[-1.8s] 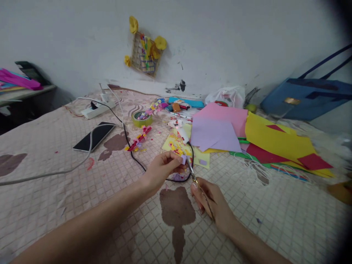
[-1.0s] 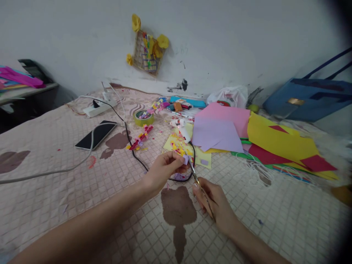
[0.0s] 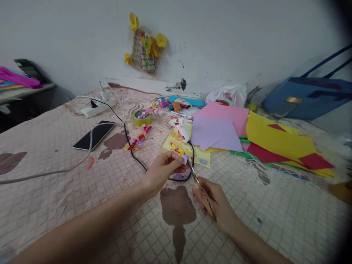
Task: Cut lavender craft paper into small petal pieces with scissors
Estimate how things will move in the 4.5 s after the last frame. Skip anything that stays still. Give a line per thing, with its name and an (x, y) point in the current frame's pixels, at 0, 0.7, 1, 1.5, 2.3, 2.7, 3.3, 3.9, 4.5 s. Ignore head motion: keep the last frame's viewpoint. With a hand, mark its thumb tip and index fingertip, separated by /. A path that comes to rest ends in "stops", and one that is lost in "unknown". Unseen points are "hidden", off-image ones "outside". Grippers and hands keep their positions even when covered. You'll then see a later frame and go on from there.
gold-handled scissors: (196, 180) (196, 180) (196, 181) (197, 182) (198, 177) (208, 172) (208, 170) (214, 170) (211, 170)
small lavender paper piece: (185, 159) (185, 159) (185, 159) (183, 160) (185, 160) (190, 168) (196, 184) (198, 176) (193, 172)
left hand: (185, 159)/(182, 162) (186, 159)/(182, 162) (186, 159)/(182, 162) (185, 159)/(180, 163) (187, 160)/(182, 163) (192, 167)/(186, 172) (193, 182)/(199, 185) (199, 176)/(195, 180) (196, 172)/(190, 176)
right hand: (191, 185)/(198, 199) (191, 184)/(198, 198) (191, 184)/(198, 199) (189, 187)/(200, 201) (196, 181)/(193, 195) (197, 179)/(197, 185) (200, 180)/(205, 190) (201, 176)/(202, 183) (201, 174)/(202, 186)

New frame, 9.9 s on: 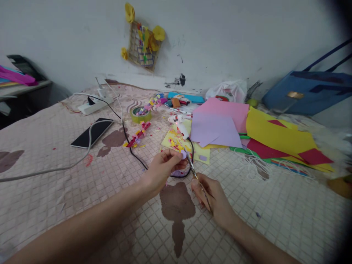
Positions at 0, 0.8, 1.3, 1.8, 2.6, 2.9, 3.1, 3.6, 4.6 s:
gold-handled scissors: (196, 176) (197, 176) (196, 176) (196, 176) (199, 172) (207, 167) (202, 172) (207, 168) (206, 168)
small lavender paper piece: (184, 155) (184, 155) (184, 155) (184, 155) (186, 157) (194, 179) (194, 185) (194, 174) (192, 172)
left hand: (185, 155)/(182, 158) (185, 155)/(182, 159) (184, 155)/(182, 159) (184, 155)/(181, 159) (187, 158)/(184, 162) (198, 179)/(193, 183) (199, 185)/(194, 188) (198, 178)/(195, 182) (194, 171)/(190, 175)
right hand: (190, 180)/(196, 193) (191, 179)/(197, 193) (190, 180)/(197, 194) (190, 181)/(196, 194) (195, 174)/(198, 188) (198, 173)/(200, 182) (195, 183)/(197, 185) (198, 175)/(199, 180) (196, 173)/(198, 181)

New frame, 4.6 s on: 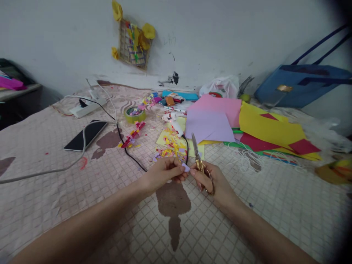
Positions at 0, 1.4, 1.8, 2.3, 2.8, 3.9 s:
gold-handled scissors: (199, 164) (191, 172) stops
small lavender paper piece: (186, 168) (176, 151) stops
left hand: (188, 167)/(184, 171) (177, 152)/(174, 155) (177, 152)/(174, 155) (177, 152)/(174, 156) (178, 153)/(175, 156) (176, 150)/(173, 154)
right hand: (189, 169)/(192, 176) (187, 176)/(196, 189) (187, 176)/(195, 190) (187, 176)/(196, 189) (188, 175)/(198, 189) (186, 179)/(196, 190)

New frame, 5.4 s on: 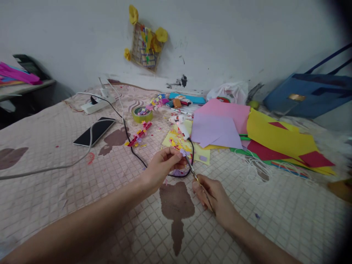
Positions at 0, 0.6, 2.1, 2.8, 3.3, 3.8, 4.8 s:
gold-handled scissors: (196, 177) (196, 178) (197, 181) (197, 183) (198, 185) (198, 185) (201, 189)
small lavender paper piece: (183, 153) (183, 153) (181, 159) (178, 163) (178, 165) (178, 165) (176, 171)
left hand: (184, 154)/(181, 157) (183, 154)/(181, 157) (182, 160)/(178, 160) (177, 166)/(175, 164) (178, 167)/(175, 166) (179, 167)/(177, 166) (176, 172)/(173, 170)
right hand: (191, 182)/(199, 196) (191, 182)/(199, 196) (192, 184)/(202, 199) (194, 190)/(204, 204) (198, 191)/(208, 204) (195, 190)/(207, 204) (201, 192)/(211, 208)

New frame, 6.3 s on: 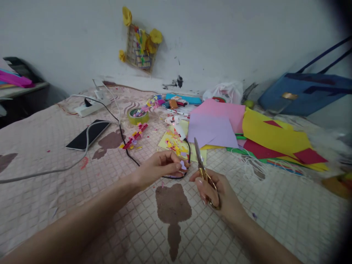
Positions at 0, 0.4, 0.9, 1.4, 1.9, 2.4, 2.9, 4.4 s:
gold-handled scissors: (202, 171) (203, 169) (200, 173) (194, 175) (191, 178) (191, 179) (193, 180) (195, 180)
small lavender paper piece: (183, 166) (189, 171) (188, 180) (181, 161) (179, 157) stops
left hand: (184, 168)/(180, 168) (190, 173)/(187, 175) (191, 180)/(186, 180) (183, 160)/(179, 163) (180, 158)/(177, 162) stops
right hand: (195, 178)/(194, 185) (192, 177)/(192, 179) (191, 179)/(192, 183) (191, 181)/(192, 195) (186, 183)/(193, 197) (186, 184)/(193, 198) (189, 183)/(195, 198) (191, 185)/(201, 200)

